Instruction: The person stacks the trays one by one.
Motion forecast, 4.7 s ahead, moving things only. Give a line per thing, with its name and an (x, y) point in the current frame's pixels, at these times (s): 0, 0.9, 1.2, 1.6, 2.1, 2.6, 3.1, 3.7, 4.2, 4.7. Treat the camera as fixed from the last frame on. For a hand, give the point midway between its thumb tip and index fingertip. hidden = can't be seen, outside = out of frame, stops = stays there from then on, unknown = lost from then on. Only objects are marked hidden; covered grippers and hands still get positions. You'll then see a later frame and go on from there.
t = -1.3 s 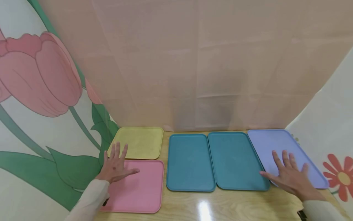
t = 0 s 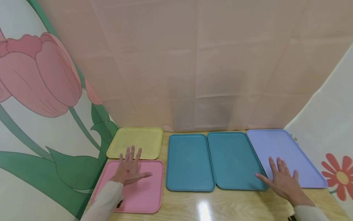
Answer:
right hand: (272, 165) (276, 173) (276, 176) (273, 178) (256, 174) (241, 167) (231, 163) (222, 161) (218, 160) (215, 159)

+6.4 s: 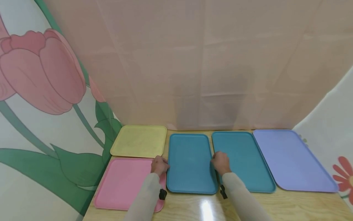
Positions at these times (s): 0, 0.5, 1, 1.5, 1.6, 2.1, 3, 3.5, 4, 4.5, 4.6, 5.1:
teal tray: (191, 163) (192, 161) (199, 158) (209, 156) (211, 156) (223, 156) (237, 158) (240, 158) stops
left hand: (175, 166) (176, 164) (183, 161) (192, 159) (194, 159) (205, 159) (220, 161) (224, 163) stops

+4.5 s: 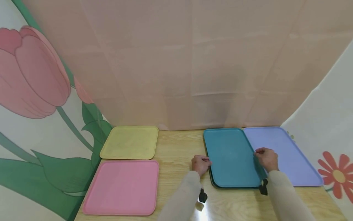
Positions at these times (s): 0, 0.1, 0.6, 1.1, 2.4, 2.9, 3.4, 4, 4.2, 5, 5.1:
teal tray: (232, 157) (231, 157) (232, 158) (230, 158) (229, 159) (224, 159) (220, 159) (212, 160) (209, 160) (202, 161) (201, 161)
left hand: (217, 162) (217, 161) (218, 162) (216, 162) (213, 165) (209, 164) (204, 165) (197, 164) (194, 165) (186, 167) (185, 167)
right hand: (263, 153) (263, 153) (264, 154) (262, 155) (260, 155) (255, 158) (249, 159) (241, 159) (238, 159) (230, 161) (229, 161)

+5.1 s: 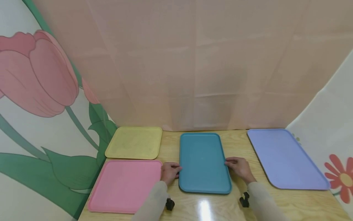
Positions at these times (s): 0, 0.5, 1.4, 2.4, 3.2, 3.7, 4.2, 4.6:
left hand: (188, 167) (184, 168) (176, 164) (146, 167) (124, 170) (112, 174) (108, 176) (105, 179)
right hand: (232, 162) (229, 162) (226, 154) (200, 155) (185, 164) (175, 171) (167, 180) (165, 184)

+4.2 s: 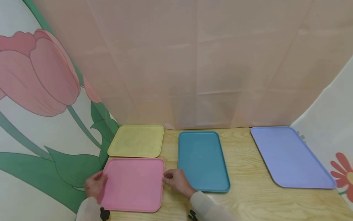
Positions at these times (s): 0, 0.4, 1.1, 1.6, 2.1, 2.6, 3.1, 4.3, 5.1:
pink tray: (131, 184) (131, 184) (131, 184) (131, 184) (135, 179) (145, 171) (154, 167) (177, 162) (189, 164)
left hand: (110, 174) (108, 177) (106, 179) (106, 179) (109, 175) (119, 167) (129, 159) (155, 143) (168, 145)
right hand: (169, 178) (167, 183) (167, 187) (167, 186) (171, 180) (181, 173) (190, 171) (211, 175) (226, 179)

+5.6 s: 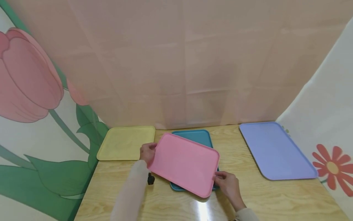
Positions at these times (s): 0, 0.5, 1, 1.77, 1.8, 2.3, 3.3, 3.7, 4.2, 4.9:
left hand: (163, 148) (162, 149) (151, 161) (167, 177) (168, 178) (174, 179) (172, 177) (171, 173) (171, 168) (172, 161)
right hand: (221, 176) (221, 176) (224, 158) (207, 142) (206, 142) (204, 142) (210, 146) (212, 148) (215, 152) (218, 158)

